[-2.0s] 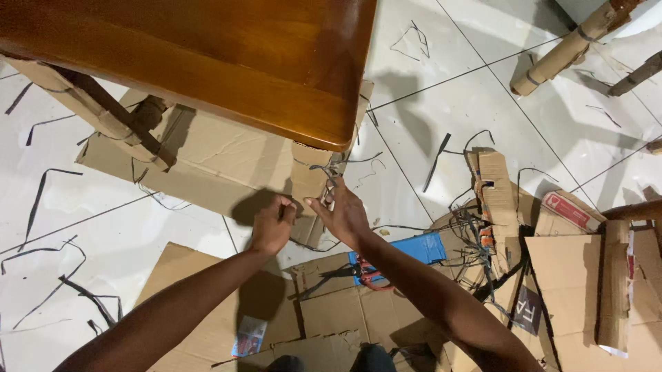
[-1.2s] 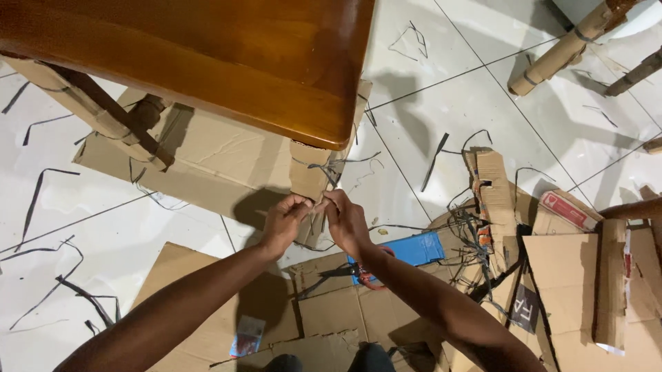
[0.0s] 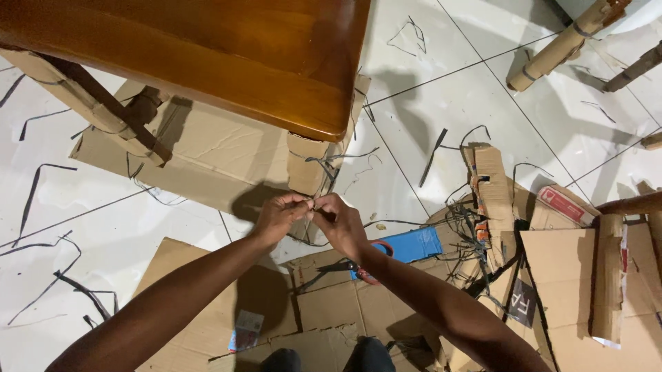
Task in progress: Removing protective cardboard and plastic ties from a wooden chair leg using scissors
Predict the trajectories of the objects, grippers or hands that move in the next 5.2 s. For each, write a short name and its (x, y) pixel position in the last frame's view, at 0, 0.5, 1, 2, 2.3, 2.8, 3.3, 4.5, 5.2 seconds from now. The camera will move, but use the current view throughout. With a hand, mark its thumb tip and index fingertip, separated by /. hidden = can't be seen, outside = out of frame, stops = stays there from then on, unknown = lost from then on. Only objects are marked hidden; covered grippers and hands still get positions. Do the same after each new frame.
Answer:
short black plastic tie: (312, 205) (308, 208) (306, 207) (284, 203) (286, 209) (301, 203) (311, 206) (293, 206) (308, 203)
left hand: (312, 203)/(313, 205) (306, 213)/(305, 208) (300, 199)/(299, 201) (293, 207)/(285, 213) (295, 215)/(297, 214) (303, 203)/(302, 203) (303, 214)/(302, 213) (304, 214)/(305, 216) (310, 214)/(311, 210)
right hand: (311, 215)/(320, 205) (320, 216)/(315, 211) (320, 220)/(315, 215) (286, 204)/(273, 187) (288, 208)/(271, 196) (308, 210)/(301, 208) (321, 210)/(317, 204) (295, 205)/(287, 192) (323, 210)/(307, 196)

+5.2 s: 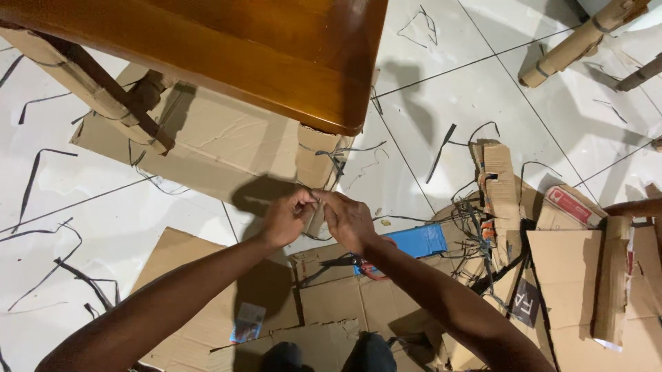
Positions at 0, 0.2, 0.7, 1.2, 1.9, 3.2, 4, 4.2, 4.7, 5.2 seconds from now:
short black plastic tie: (313, 196) (316, 197) (316, 193) (313, 192) (317, 196) (320, 190) (325, 185) (323, 186) (321, 187) (317, 192)
left hand: (314, 207)/(315, 204) (314, 208)/(312, 208) (306, 200)/(310, 190) (305, 199)/(307, 195) (308, 204)/(312, 200) (304, 208)/(309, 202) (305, 216)/(313, 208) (296, 208)/(310, 194) (304, 200)/(306, 195) (308, 211)/(312, 210)
right hand: (329, 204)/(312, 189) (326, 201)/(317, 196) (321, 198)/(320, 197) (317, 200)/(318, 201) (321, 202)/(317, 200) (332, 200)/(329, 200) (327, 181)/(324, 185) (334, 185)/(325, 186) (337, 191)/(327, 189) (336, 199)/(320, 189)

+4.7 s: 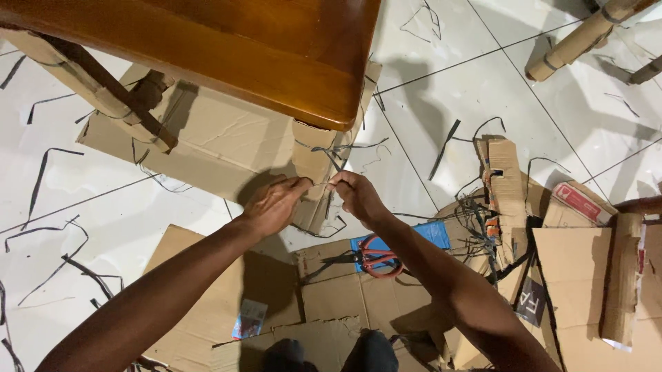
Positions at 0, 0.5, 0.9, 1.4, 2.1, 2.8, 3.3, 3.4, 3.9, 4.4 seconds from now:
left hand: (304, 197)/(306, 191) (308, 207)/(312, 207) (312, 196)/(314, 195) (313, 186)/(312, 188) (317, 183)/(308, 192) (314, 183)/(308, 190) (312, 194)/(312, 190) (310, 192)/(310, 192) stops
right hand: (338, 187)/(328, 185) (336, 195)/(320, 185) (321, 190)/(317, 189) (326, 190)/(322, 193) (324, 189)/(326, 189) (322, 194)/(322, 189) (319, 195)/(317, 190) (319, 193)/(317, 190) (338, 200)/(335, 202) (335, 207)/(334, 210)

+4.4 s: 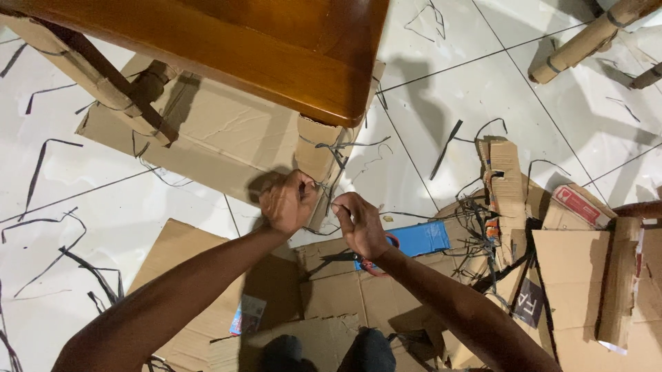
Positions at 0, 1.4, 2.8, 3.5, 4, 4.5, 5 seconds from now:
long black plastic strip: hidden hidden (483, 319) (464, 297) (522, 273) (529, 236) (497, 243)
left hand: (311, 185)/(306, 186) (343, 241)/(339, 245) (441, 316)/(437, 312) (466, 297)/(461, 296) (453, 268)/(442, 277) (493, 225)/(495, 235) (484, 238)/(471, 243)
right hand: (336, 204)/(335, 207) (349, 264)/(343, 256) (489, 348)/(490, 338) (458, 301)/(453, 295) (604, 275)/(577, 281) (542, 269)/(541, 270) (521, 254)/(503, 251)

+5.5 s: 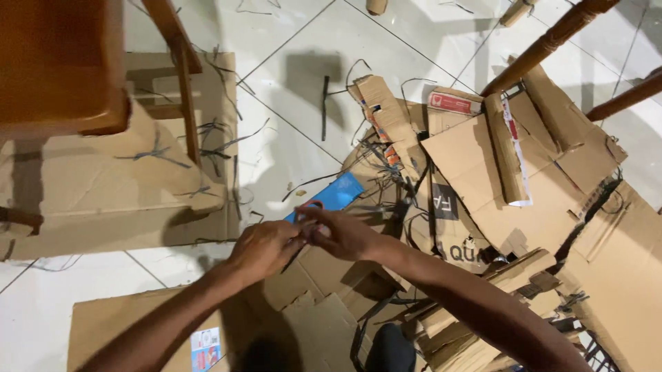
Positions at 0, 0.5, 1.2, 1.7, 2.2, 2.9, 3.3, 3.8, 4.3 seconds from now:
long black plastic strip: (302, 232) (256, 247) (238, 226) (225, 240) (225, 228) (233, 239) (233, 230) (229, 229) (236, 233)
red-handled scissors: (305, 236) (293, 240) (287, 243) (293, 240) stops
left hand: (303, 237)/(300, 240) (227, 263)/(231, 269) (214, 235)/(220, 242) (171, 229)/(168, 232) (191, 198)/(189, 205) (214, 230)/(212, 236) (219, 214)/(222, 208) (219, 216)/(225, 212) (228, 217)/(229, 220)
right hand: (312, 239)/(293, 211) (309, 273)/(286, 231) (256, 221)/(258, 224) (272, 172)/(272, 173) (216, 186)/(201, 176) (225, 209)/(223, 209) (235, 223)/(226, 216) (234, 233)/(234, 229) (253, 245)/(247, 243)

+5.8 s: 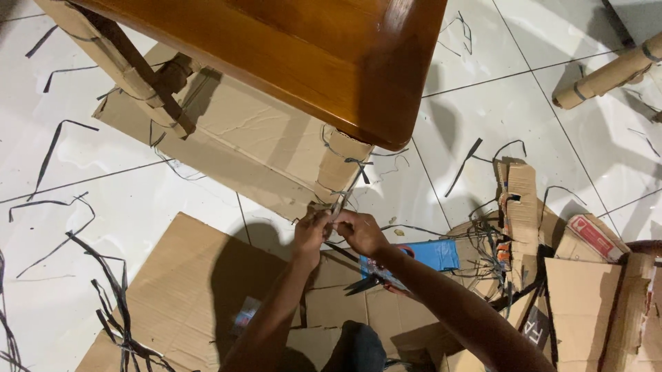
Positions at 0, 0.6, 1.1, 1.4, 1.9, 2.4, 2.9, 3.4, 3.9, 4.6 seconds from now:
left hand: (329, 213)/(330, 215) (329, 215)/(327, 220) (330, 230)/(328, 219) (337, 220)/(331, 214) (334, 221)/(331, 218) (331, 222)/(332, 223) (313, 209)/(317, 219) (319, 222)/(319, 232) (306, 212)/(309, 220) (342, 229)/(341, 234)
right hand: (339, 225)/(335, 223) (337, 210)/(344, 200) (330, 209)/(342, 198) (330, 208)/(343, 202) (338, 211)/(340, 208) (346, 208)/(348, 204) (346, 186)/(344, 186) (344, 181)/(339, 175) (342, 196)/(344, 199) (332, 208)/(330, 208)

